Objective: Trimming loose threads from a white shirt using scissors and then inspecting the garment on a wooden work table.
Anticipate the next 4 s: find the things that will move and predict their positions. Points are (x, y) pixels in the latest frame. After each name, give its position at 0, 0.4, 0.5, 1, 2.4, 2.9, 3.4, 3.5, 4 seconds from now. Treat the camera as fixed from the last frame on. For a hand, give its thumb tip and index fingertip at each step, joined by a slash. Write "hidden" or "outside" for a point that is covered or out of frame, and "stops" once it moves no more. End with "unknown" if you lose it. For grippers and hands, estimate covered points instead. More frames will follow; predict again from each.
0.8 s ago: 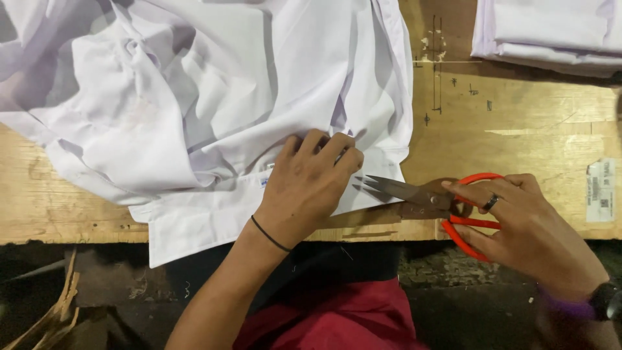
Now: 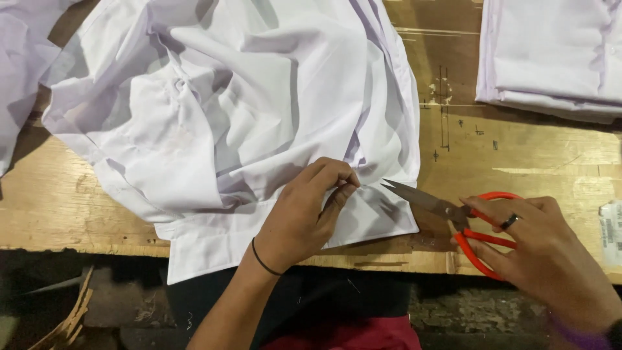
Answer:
red-handled scissors: (455, 216) (430, 212) (424, 210) (427, 211) (496, 147) (504, 161) (485, 199) stops
white shirt with blue collar label: (253, 131) (258, 119) (259, 120) (255, 124) (265, 112) (265, 112) (248, 118) (256, 116) (278, 114)
left hand: (347, 188)/(356, 185) (346, 185)/(355, 185) (348, 184)/(356, 185) (350, 185)/(356, 185) (259, 303)/(232, 270) (210, 203)/(171, 173) (205, 206)/(159, 164) (206, 206)/(159, 163) (108, 150)/(72, 92)
right hand: (467, 243)/(467, 203) (443, 241)/(440, 203) (441, 240)/(436, 203) (443, 236)/(439, 202) (498, 166)/(508, 127) (513, 184)/(513, 179) (387, 45)/(410, 18) (353, 44)/(356, 2) (400, 146)/(397, 104)

